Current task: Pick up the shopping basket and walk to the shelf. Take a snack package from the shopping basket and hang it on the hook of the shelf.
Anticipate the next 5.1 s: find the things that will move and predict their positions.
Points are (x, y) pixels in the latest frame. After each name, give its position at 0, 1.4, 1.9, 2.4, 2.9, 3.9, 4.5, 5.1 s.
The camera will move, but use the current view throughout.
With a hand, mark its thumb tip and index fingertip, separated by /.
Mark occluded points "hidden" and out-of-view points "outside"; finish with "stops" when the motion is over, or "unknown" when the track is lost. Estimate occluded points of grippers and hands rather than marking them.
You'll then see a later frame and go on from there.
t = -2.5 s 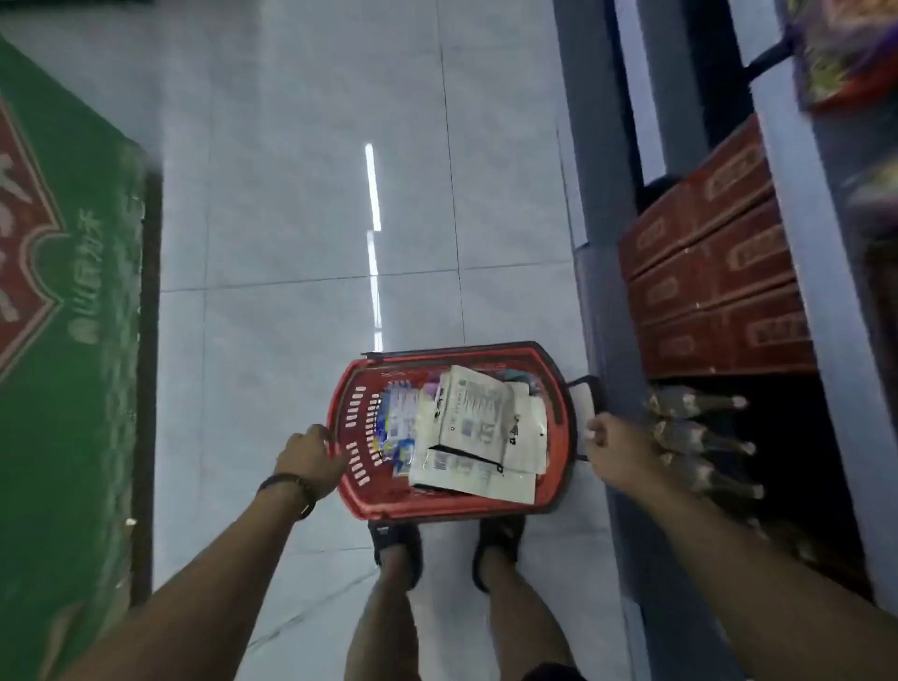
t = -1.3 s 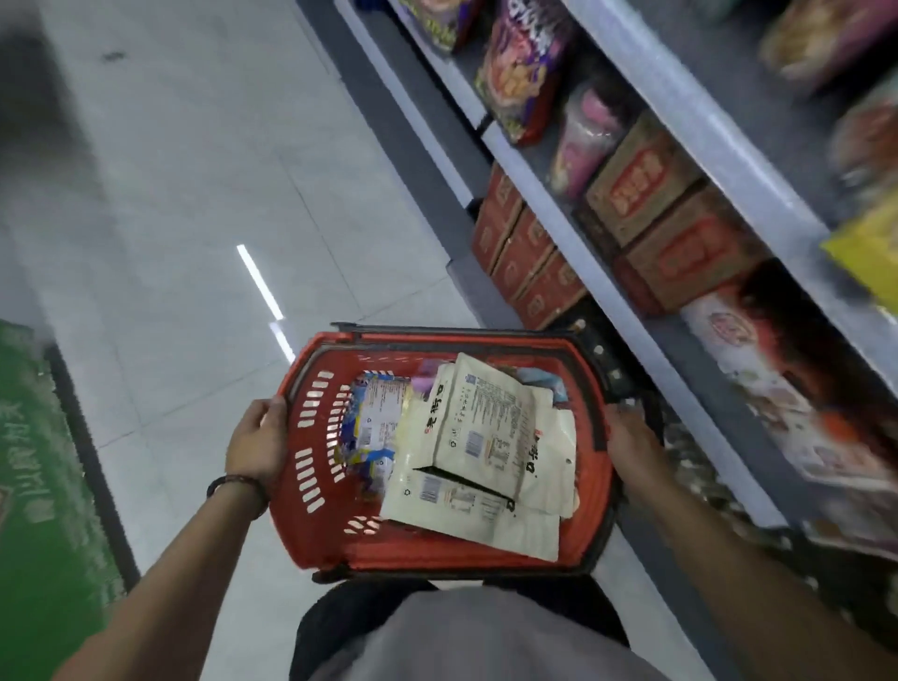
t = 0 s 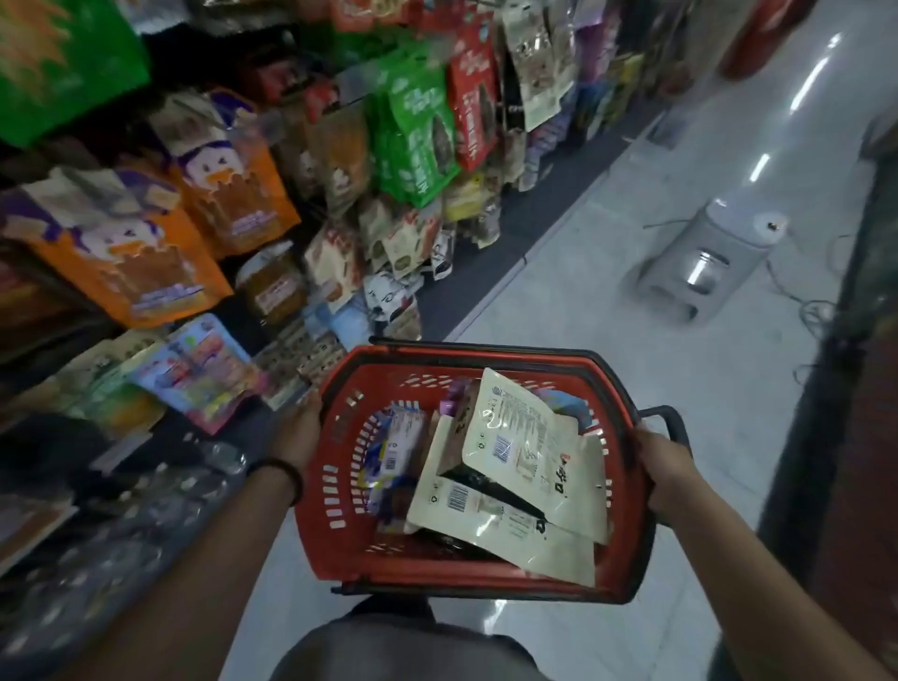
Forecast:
red shopping basket: (474, 472) (679, 184) (685, 131) (666, 116) (649, 119) (627, 191) (629, 199) (626, 200)
white snack pouch with storefront picture: (530, 452) (530, 452) (530, 452) (530, 452) (530, 452) (530, 452) (530, 452) (649, 165)
left hand: (318, 387)/(336, 414) (614, 106)/(610, 122) (625, 76)/(625, 90) (611, 84)/(611, 94) (612, 86)/(612, 101) (608, 177)/(595, 194) (611, 180)/(593, 184) (651, 170)/(638, 178)
right hand: (623, 426)/(612, 443) (786, 139)/(776, 159) (771, 81)/(764, 93) (718, 57)/(714, 69) (677, 65)/(675, 75) (642, 146)/(644, 152) (636, 158)/(640, 161) (657, 168)/(654, 175)

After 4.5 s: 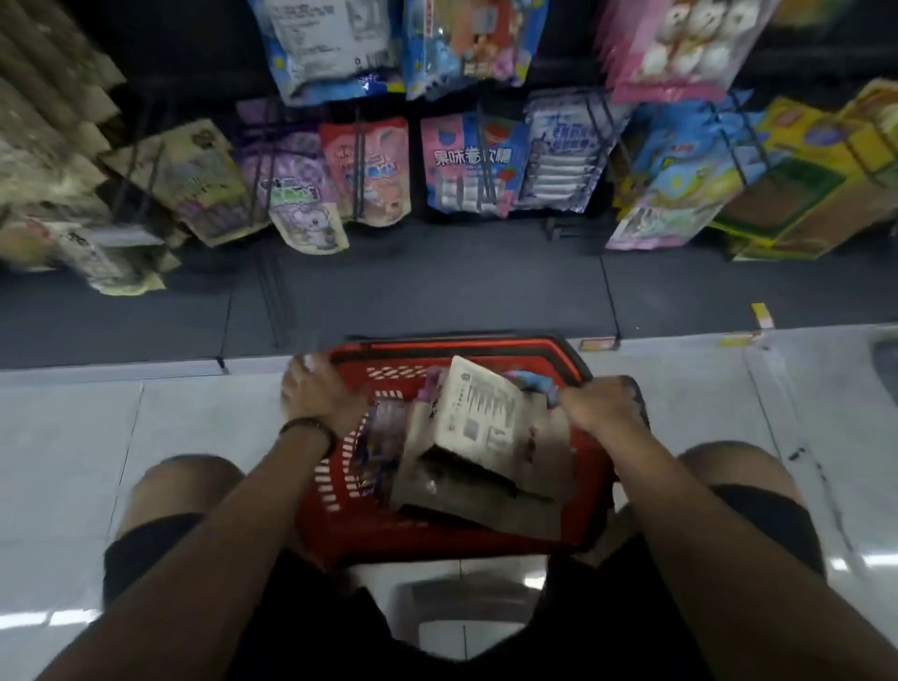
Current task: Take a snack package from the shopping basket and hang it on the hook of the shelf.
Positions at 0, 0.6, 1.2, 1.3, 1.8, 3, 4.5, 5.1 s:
white snack pouch with storefront picture: (494, 425) (498, 427) (503, 417) (497, 416) (503, 392) outside hidden hidden
left hand: (368, 385)/(325, 354) (458, 466)/(438, 445) (482, 416)/(466, 428) (470, 423)/(455, 434) (497, 494)/(475, 463) unknown
right hand: (550, 385)/(590, 396) (504, 472)/(512, 473) (516, 457)/(517, 472) (510, 456)/(512, 470) (532, 407)/(520, 394) unknown

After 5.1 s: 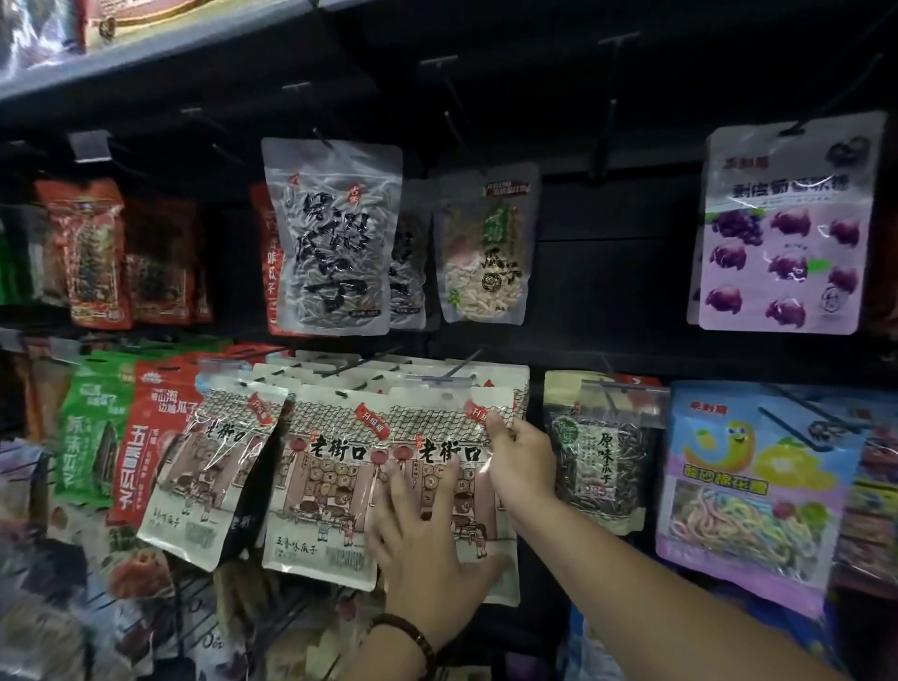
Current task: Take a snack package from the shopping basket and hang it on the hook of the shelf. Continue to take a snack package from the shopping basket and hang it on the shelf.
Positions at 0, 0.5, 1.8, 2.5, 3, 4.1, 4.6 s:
white snack pouch with storefront picture: (452, 491) (457, 478) hidden hidden (446, 441) stops
left hand: (505, 558)/(454, 458) (514, 535)/(472, 451) outside outside outside outside outside
right hand: (494, 407)/(492, 438) (500, 404)/(499, 438) outside outside outside outside outside

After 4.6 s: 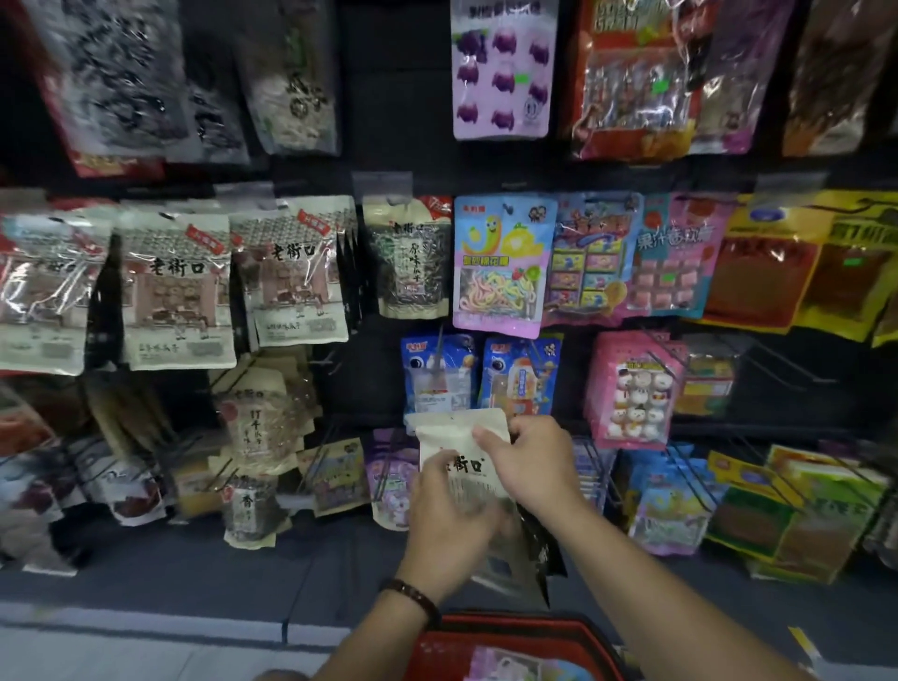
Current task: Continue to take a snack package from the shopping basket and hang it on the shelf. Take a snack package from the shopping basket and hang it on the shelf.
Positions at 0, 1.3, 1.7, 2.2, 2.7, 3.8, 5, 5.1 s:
white snack pouch with storefront picture: (477, 498) (292, 343) (274, 287) (281, 292) (280, 285) stops
left hand: (506, 503)/(451, 451) (240, 258)/(215, 260) (220, 212)/(195, 219) (237, 222)/(207, 223) (322, 279)/(266, 247) outside (483, 671)/(470, 609) (483, 662)/(480, 607)
right hand: (475, 426)/(492, 454) (313, 261)/(312, 273) (292, 208)/(301, 231) (301, 208)/(307, 234) (301, 217)/(325, 223) outside outside/(522, 673) (536, 678)/(516, 664)

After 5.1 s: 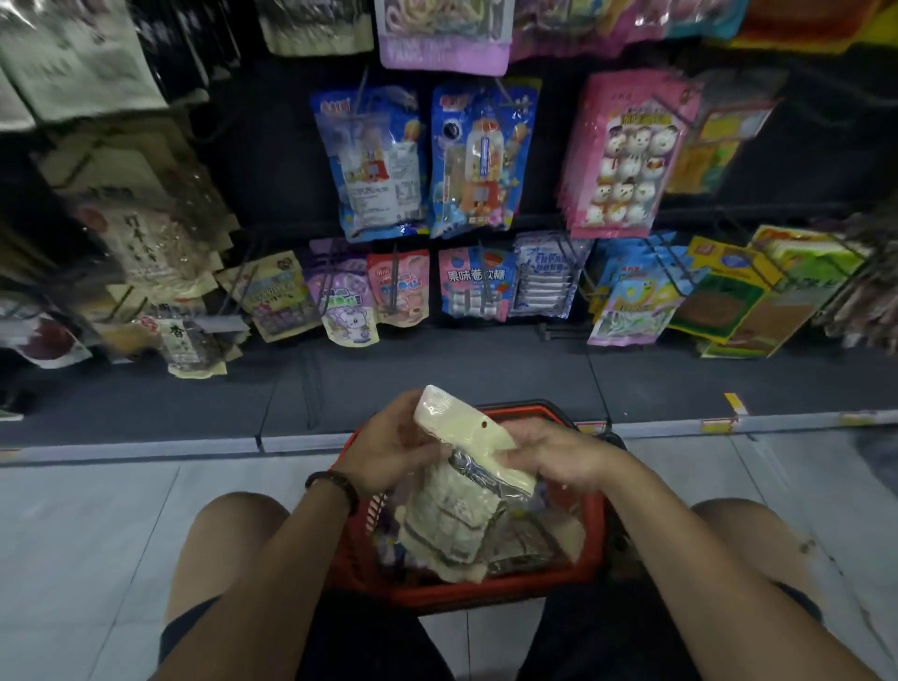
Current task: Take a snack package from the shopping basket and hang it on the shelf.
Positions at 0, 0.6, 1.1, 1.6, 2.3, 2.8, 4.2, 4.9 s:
clear sunflower seed packet with cream edges: (460, 484) (448, 396) (426, 309) (376, 248) (276, 7) outside outside outside
left hand: (443, 453)/(439, 406) (408, 318)/(404, 302) (437, 286)/(441, 245) (277, 123)/(319, 130) outside outside (343, 36)/outside (460, 501)/(441, 454)
right hand: (498, 461)/(477, 452) (485, 334)/(477, 328) (404, 240)/(411, 290) (416, 88)/(466, 51) outside outside outside (518, 475)/(516, 474)

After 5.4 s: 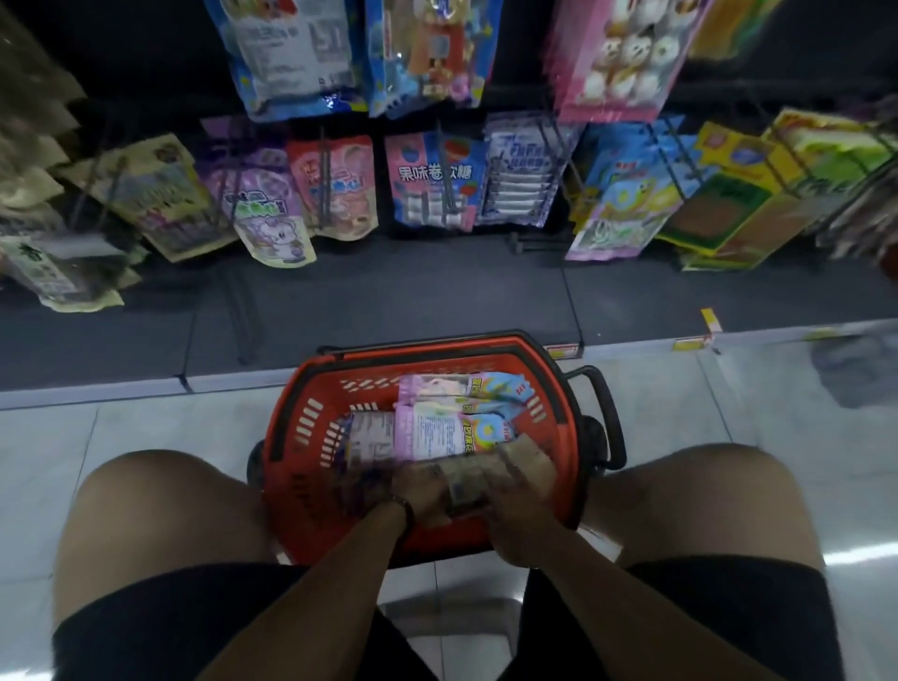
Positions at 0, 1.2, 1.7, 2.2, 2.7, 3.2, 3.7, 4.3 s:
clear sunflower seed packet with cream edges: (484, 479) (457, 430) (443, 363) (326, 309) hidden hidden hidden hidden
left hand: (446, 476)/(431, 465) (456, 502)/(402, 466) (435, 404)/(402, 342) (299, 236)/(313, 196) unknown
right hand: (487, 486)/(463, 469) (480, 430)/(469, 422) (447, 363)/(471, 351) (380, 307)/(375, 221) unknown

